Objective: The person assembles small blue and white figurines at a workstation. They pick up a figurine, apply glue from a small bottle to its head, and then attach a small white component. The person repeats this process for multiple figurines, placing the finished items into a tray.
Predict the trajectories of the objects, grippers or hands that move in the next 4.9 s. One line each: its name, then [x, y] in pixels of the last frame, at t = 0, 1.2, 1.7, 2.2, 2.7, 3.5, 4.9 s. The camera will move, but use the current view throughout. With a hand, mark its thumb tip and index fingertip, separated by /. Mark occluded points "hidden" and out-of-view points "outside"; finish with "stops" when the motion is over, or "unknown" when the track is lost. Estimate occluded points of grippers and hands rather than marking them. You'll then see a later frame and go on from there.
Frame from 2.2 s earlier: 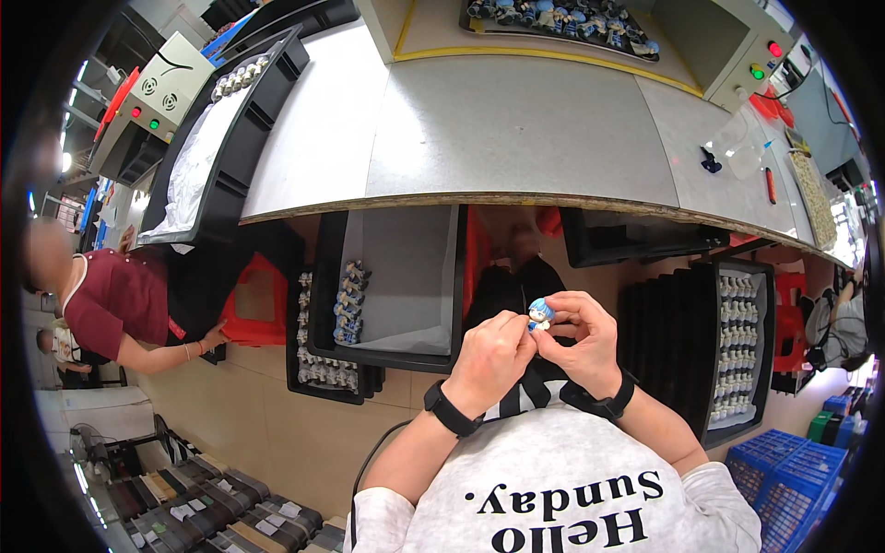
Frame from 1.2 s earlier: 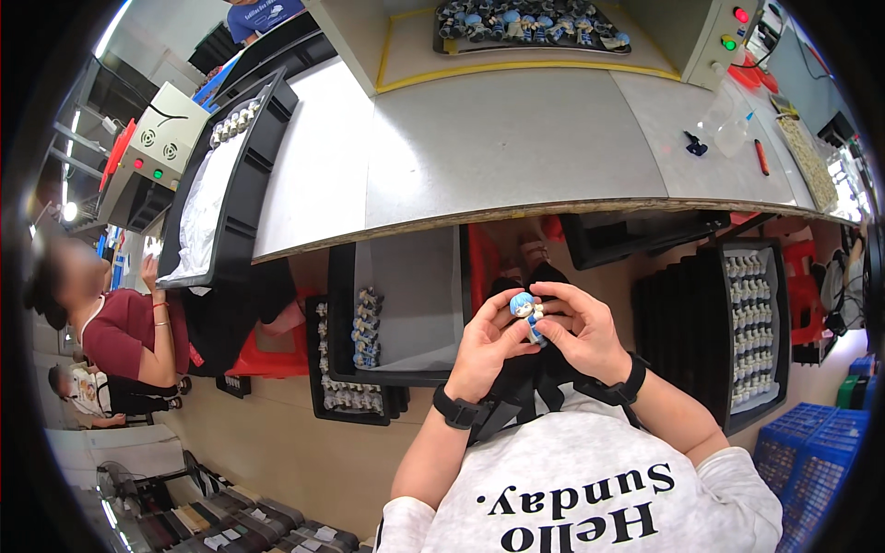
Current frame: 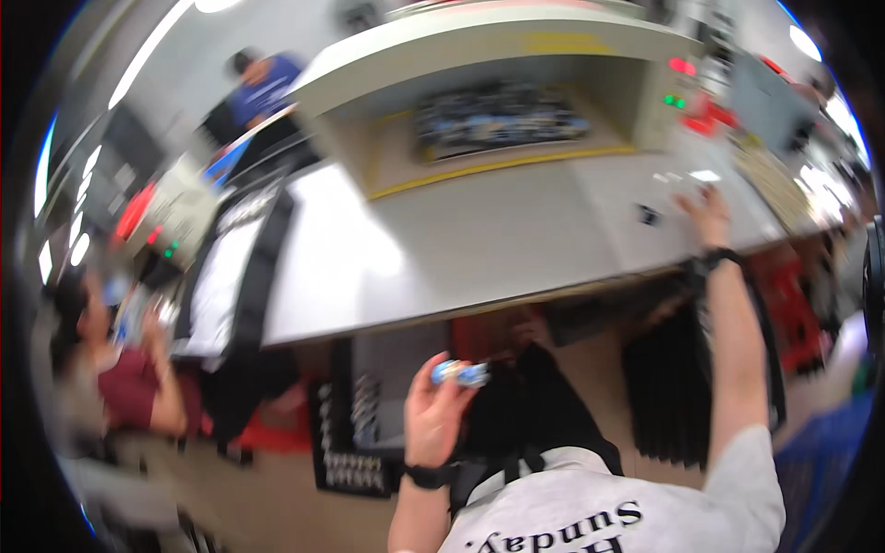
white glue bottle with blue tip: hidden [542, 353] [516, 393] [515, 394] [516, 396] [515, 397] [621, 237]
left hand: [453, 378]/[448, 353] [443, 376]/[433, 351] [459, 386]/[450, 362] [460, 390]/[451, 366] [462, 391]/[452, 367] [468, 391]/[453, 368] [447, 390]/[439, 366]
right hand: [686, 199]/[711, 189] [556, 347]/[537, 323] [522, 396]/[515, 379] [517, 400]/[515, 380] [516, 402]/[517, 382] [516, 402]/[518, 382] [619, 246]/[615, 223]

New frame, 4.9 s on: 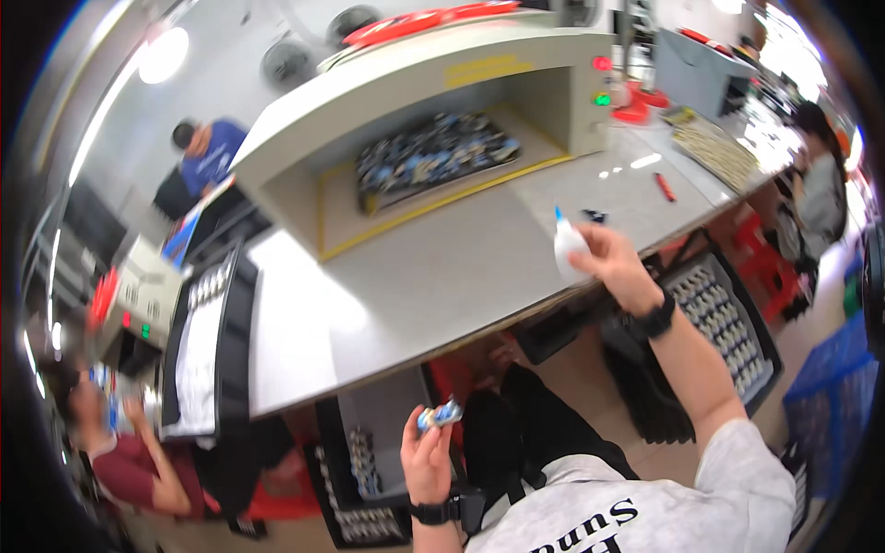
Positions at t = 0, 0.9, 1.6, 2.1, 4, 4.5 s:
blue-haired figurine: [440, 416] [456, 403] [472, 419] [477, 424] [488, 422] [489, 416]
white glue bottle with blue tip: [570, 249] [619, 189] stops
left hand: [435, 429]/[423, 407] [452, 412]/[438, 387] [470, 422]/[459, 398] [475, 425]/[468, 403] [490, 426]/[481, 395] [490, 425]/[479, 388]
right hand: [571, 256]/[564, 235] [612, 205]/[614, 189] [490, 433]/[485, 412] [493, 437]/[487, 420] [505, 434]/[497, 419] [504, 428]/[498, 412]

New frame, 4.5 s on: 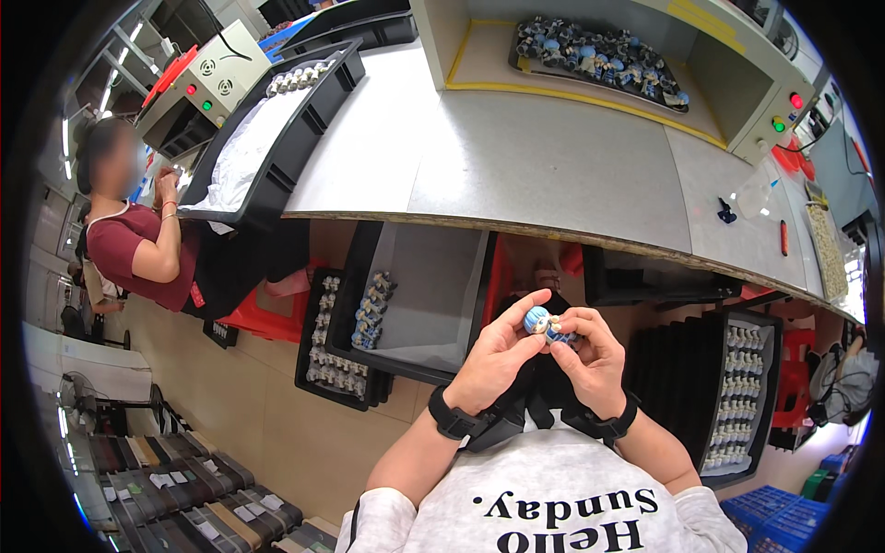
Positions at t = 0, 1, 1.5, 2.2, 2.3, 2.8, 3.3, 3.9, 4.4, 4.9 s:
blue-haired figurine: [546, 326] [549, 325] [548, 326] [552, 327] [553, 327] [554, 327] [556, 316] [571, 276] [593, 186] [599, 183]
left hand: [544, 336]/[549, 292] [545, 335]/[550, 290] [546, 336]/[551, 292] [548, 338]/[556, 295] [549, 338]/[557, 295] [549, 338]/[558, 297] [552, 326]/[558, 288] [571, 284]/[577, 248] [588, 195]/[595, 162] [592, 191]/[598, 160]

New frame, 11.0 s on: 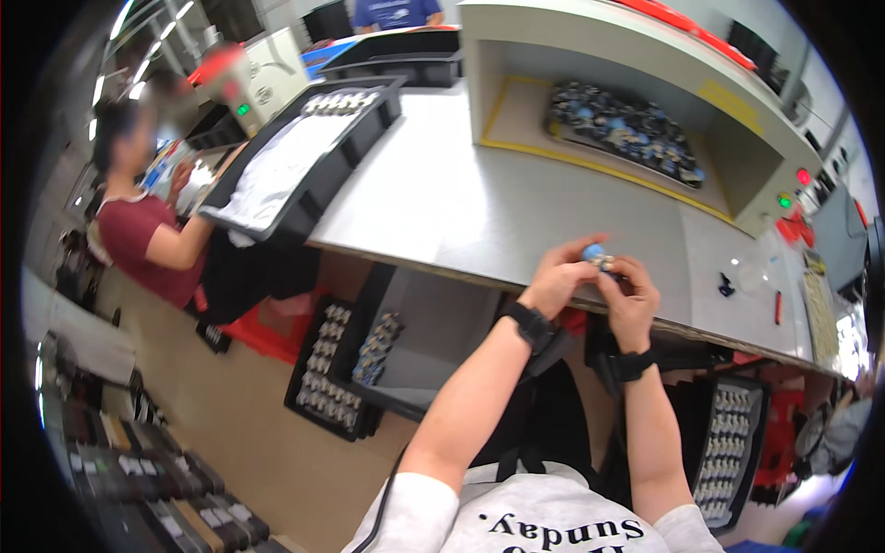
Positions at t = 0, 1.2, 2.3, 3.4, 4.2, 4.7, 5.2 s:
blue-haired figurine: [600, 260] [595, 259] [595, 262] [543, 309] [450, 362] [468, 369] [485, 379]
left hand: [594, 267]/[603, 239] [589, 267]/[600, 236] [588, 268]/[599, 237] [524, 292]/[540, 276] [431, 355]/[442, 337] [450, 362]/[462, 344] [473, 381]/[482, 353]
right hand: [599, 277]/[608, 268] [597, 275]/[603, 264] [597, 277]/[604, 268] [633, 260]/[611, 262] [620, 275]/[612, 272] [478, 400]/[482, 377] [487, 409]/[495, 389]

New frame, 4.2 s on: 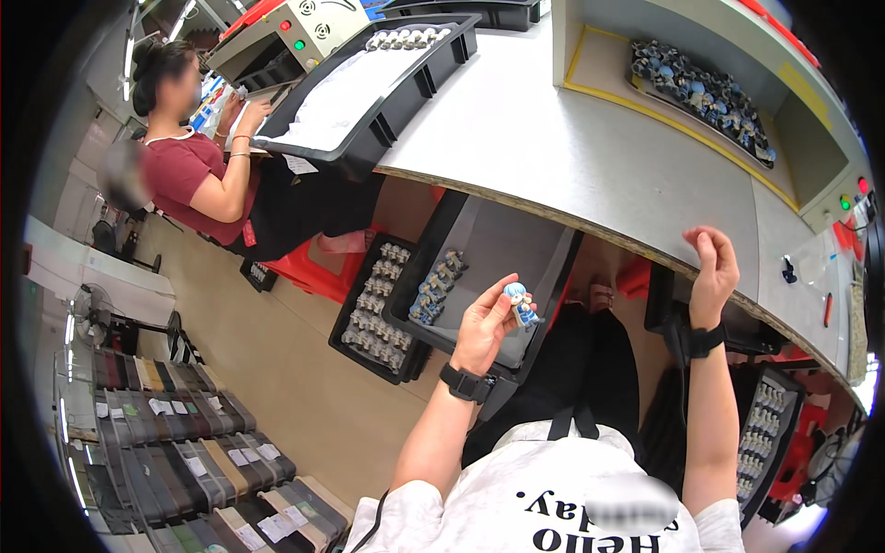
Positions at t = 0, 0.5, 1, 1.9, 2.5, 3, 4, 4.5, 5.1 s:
blue-haired figurine: [521, 304] [540, 314] [554, 326] [562, 336] [564, 338] [561, 340] [462, 256] [451, 250] [454, 246]
left hand: [504, 295]/[515, 277] [522, 304]/[535, 287] [544, 327]/[555, 298] [558, 337]/[567, 311] [561, 338]/[570, 316] [560, 336]/[569, 318] [463, 247]/[448, 250] [472, 264]/[469, 256] [475, 282]/[473, 276]
right hand: [702, 236]/[693, 231] [547, 348]/[554, 324] [553, 359]/[564, 339] [571, 351]/[575, 344] [571, 351]/[575, 347] [570, 350]/[573, 343] [644, 356]/[644, 351] [635, 349]/[636, 344] [630, 351]/[631, 345]

